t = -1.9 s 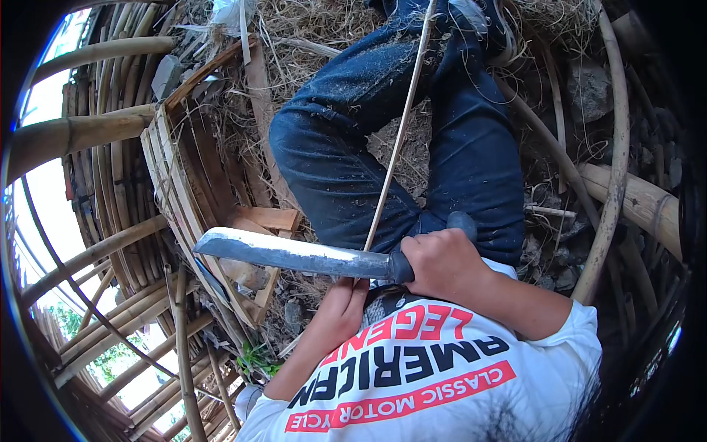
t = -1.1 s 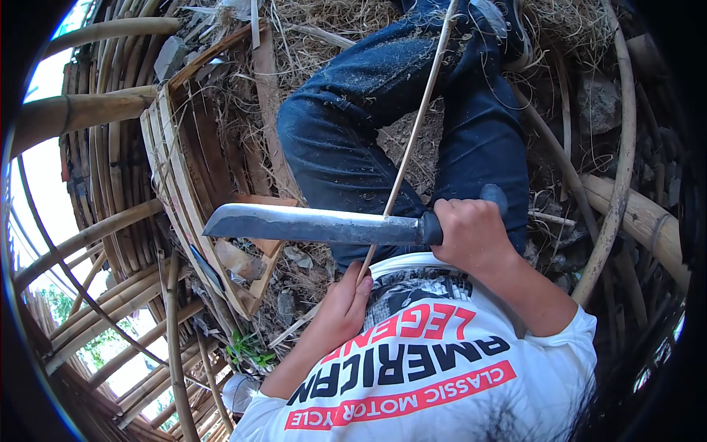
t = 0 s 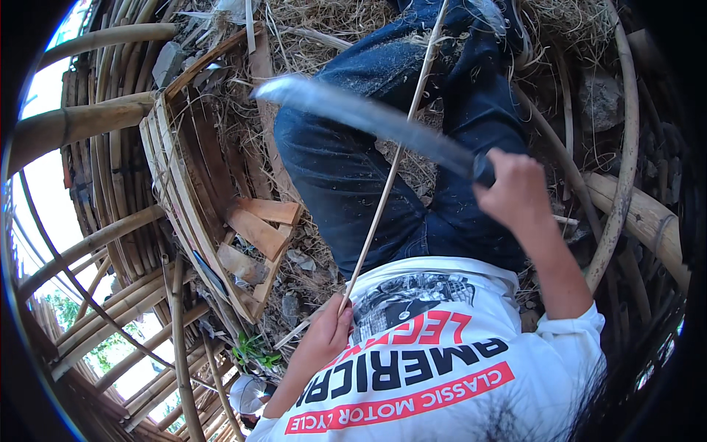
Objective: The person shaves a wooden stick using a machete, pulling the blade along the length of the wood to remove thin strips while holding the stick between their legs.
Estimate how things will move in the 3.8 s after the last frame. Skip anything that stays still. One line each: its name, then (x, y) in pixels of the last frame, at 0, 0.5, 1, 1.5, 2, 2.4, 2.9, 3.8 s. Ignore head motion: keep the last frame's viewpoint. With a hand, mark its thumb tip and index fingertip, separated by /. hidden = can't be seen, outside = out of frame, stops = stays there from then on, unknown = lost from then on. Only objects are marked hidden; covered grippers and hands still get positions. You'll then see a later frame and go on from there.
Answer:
machete with dark handle: (398, 127) (359, 241) (360, 241) (408, 114) (408, 90) (421, 81) (356, 233) (342, 222)
long thin bamboo stick: (400, 150) (405, 134) (408, 138) (390, 145) (395, 142) (391, 142) (393, 127) (404, 134)
left hand: (350, 306)/(349, 306) (356, 293)/(352, 286) (356, 295)/(350, 291) (346, 301)/(343, 300) (338, 306)/(336, 305) (326, 317)/(324, 310) (332, 300)/(328, 299) (352, 288)/(352, 293)
right hand: (478, 177)/(492, 165) (439, 244)/(447, 227) (444, 238)/(452, 221) (490, 155)/(502, 147) (489, 131)/(499, 124) (500, 105)/(508, 100) (413, 244)/(436, 214) (405, 256)/(437, 233)

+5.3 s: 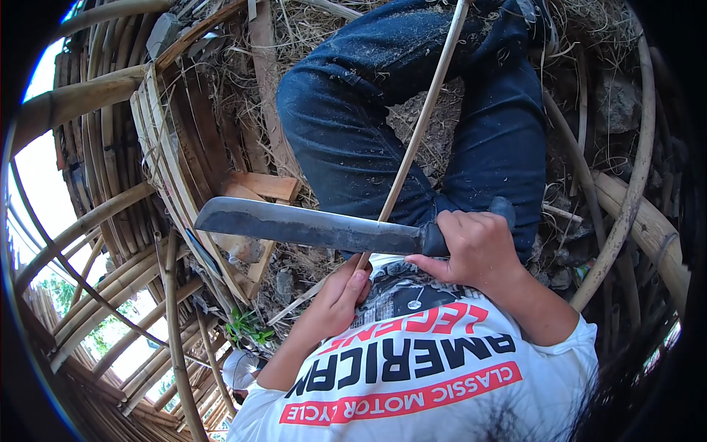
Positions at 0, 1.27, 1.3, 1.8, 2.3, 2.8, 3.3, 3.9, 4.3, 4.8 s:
machete with dark handle: (353, 233) (365, 192) (367, 193) (367, 174) (392, 120) (389, 117) (408, 82) (421, 52) (405, 82) (444, 33)
long thin bamboo stick: (422, 124) (412, 127) (412, 127) (415, 129) (396, 150) (389, 155) (403, 140) (409, 142) (409, 140) (421, 137)
left hand: (363, 266)/(374, 271) (353, 275)/(356, 284) (353, 276)/(356, 285) (350, 283)/(354, 286) (337, 300)/(341, 299) (335, 307)/(338, 305) (339, 304)/(343, 299) (341, 310)/(343, 305) (340, 307)/(342, 301) (344, 301)/(348, 291)
right hand: (410, 256)/(452, 235) (429, 221)/(470, 203) (429, 221)/(470, 202) (433, 216)/(470, 202) (456, 168)/(492, 165) (454, 158)/(492, 149) (462, 129)/(500, 126) (473, 97)/(511, 106) (459, 115)/(501, 106) (489, 83)/(530, 89)

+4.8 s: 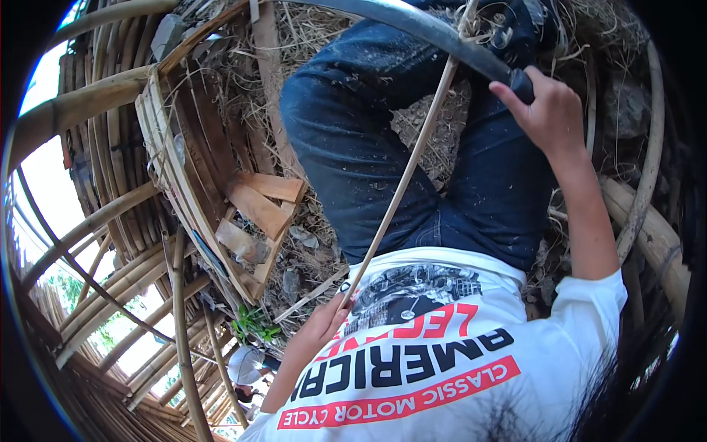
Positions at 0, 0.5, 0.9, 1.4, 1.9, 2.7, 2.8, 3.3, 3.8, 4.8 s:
machete with dark handle: (442, 36) (475, 40) (357, 174) (357, 231) (353, 228) (390, 163) (394, 150) (450, 73) (356, 224) (396, 126)
long thin bamboo stick: (422, 141) (420, 141) (422, 137) (422, 126) (428, 125) (430, 135) (429, 132) (422, 128) (422, 110) (421, 109)
left hand: (346, 306)/(350, 296) (346, 308)/(352, 300) (354, 291)/(355, 296) (369, 272)/(363, 258) (373, 263)/(361, 238) (375, 270)/(370, 273) (373, 274)/(366, 275) (358, 283)/(356, 282) (356, 270)/(360, 281) (351, 274)/(355, 292)
right hand: (489, 88)/(531, 92) (497, 96)/(534, 101) (424, 248)/(461, 218) (409, 276)/(445, 244) (405, 280)/(439, 248) (443, 224)/(482, 199) (445, 214)/(486, 190) (487, 150)/(522, 142) (418, 272)/(448, 237) (451, 206)/(487, 182)

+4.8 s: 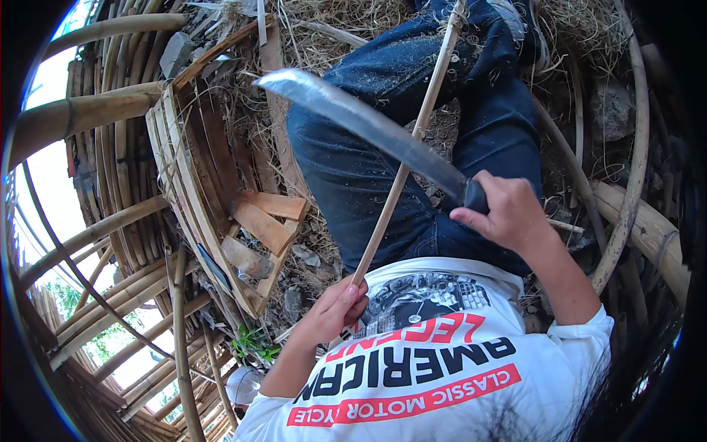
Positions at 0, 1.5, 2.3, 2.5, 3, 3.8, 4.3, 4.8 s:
machete with dark handle: (398, 141) (369, 216) (393, 150) (406, 126) (429, 87) (379, 157) (420, 82) (440, 58)
long thin bamboo stick: (421, 126) (414, 145) (401, 170) (404, 160) (410, 150) (410, 130) (408, 135) (406, 143)
left hand: (356, 280)/(359, 299) (350, 298)/(352, 311) (337, 306)/(343, 315) (336, 310)/(343, 320) (341, 312)/(341, 321) (336, 297)/(338, 313) (340, 300)/(345, 310) (341, 307)/(347, 311)
right hand: (449, 214)/(483, 192) (431, 239)/(461, 207) (453, 190)/(487, 176) (463, 169)/(495, 160) (478, 140)/(506, 137) (438, 195)/(471, 180) (463, 127)/(496, 131) (475, 94)/(508, 100)

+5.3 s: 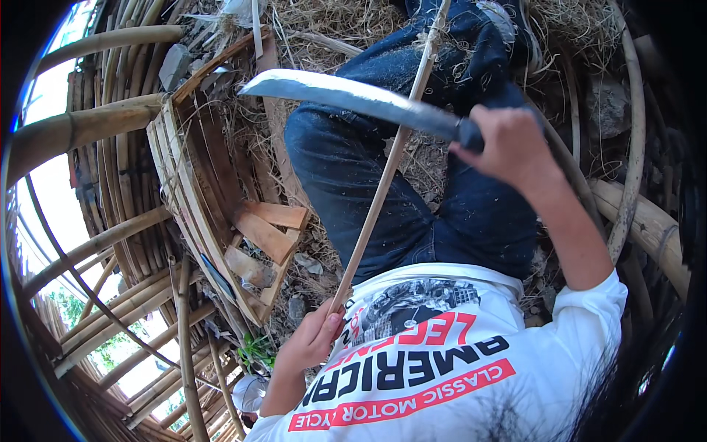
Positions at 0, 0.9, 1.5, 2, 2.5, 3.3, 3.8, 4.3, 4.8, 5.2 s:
machete with dark handle: (395, 108) (378, 148) (372, 214) (459, 94) (494, 101) (512, 105) (510, 115) (486, 119) (478, 133) (506, 122)
long thin bamboo stick: (395, 152) (401, 129) (438, 131) (435, 166) (441, 182) (445, 168) (445, 177) (448, 167) (443, 177) (443, 183)
left hand: (335, 312)/(345, 312) (350, 277)/(348, 279) (407, 302)/(393, 285) (413, 324)/(401, 301) (418, 330)/(409, 307) (420, 325)/(409, 303) stops
right hand: (464, 137)/(486, 114) (451, 193)/(462, 179) (422, 259)/(439, 237) (515, 156)/(507, 155) (538, 132)/(528, 153) (550, 136)/(528, 151) (537, 155)/(520, 166) (542, 166)/(522, 176) (524, 184)/(508, 191) (545, 155)/(528, 161)

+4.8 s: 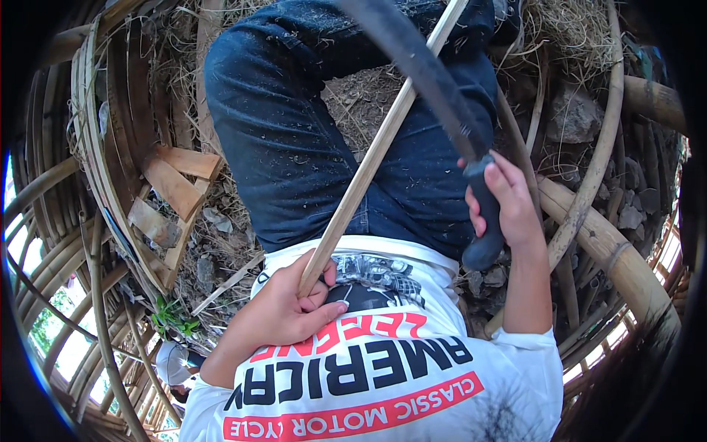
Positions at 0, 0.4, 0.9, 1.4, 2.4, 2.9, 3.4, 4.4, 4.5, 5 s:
machete with dark handle: (440, 91) (475, 88) (453, 101) (445, 84) (449, 5) outside outside outside outside (342, 5)
long thin bamboo stick: (387, 133) (386, 139) (378, 145) (376, 126) outside outside outside outside outside outside
left hand: (343, 305)/(330, 279) (344, 306)/(331, 280) (342, 307)/(328, 282) (341, 299)/(327, 274) (275, 270)/(269, 238) (276, 244)/(265, 201) (285, 232)/(271, 187) (301, 226)/(284, 182) (306, 223)/(289, 181) (311, 213)/(295, 168)
right hand: (486, 158)/(461, 163) (515, 134)/(489, 136) (492, 154)/(473, 161) (487, 141)/(465, 142) (497, 118)/(496, 120) (508, 104)/(507, 100) (537, 96)/(533, 92) (483, 122)/(484, 109) (471, 135)/(472, 122) (469, 137)/(461, 119)

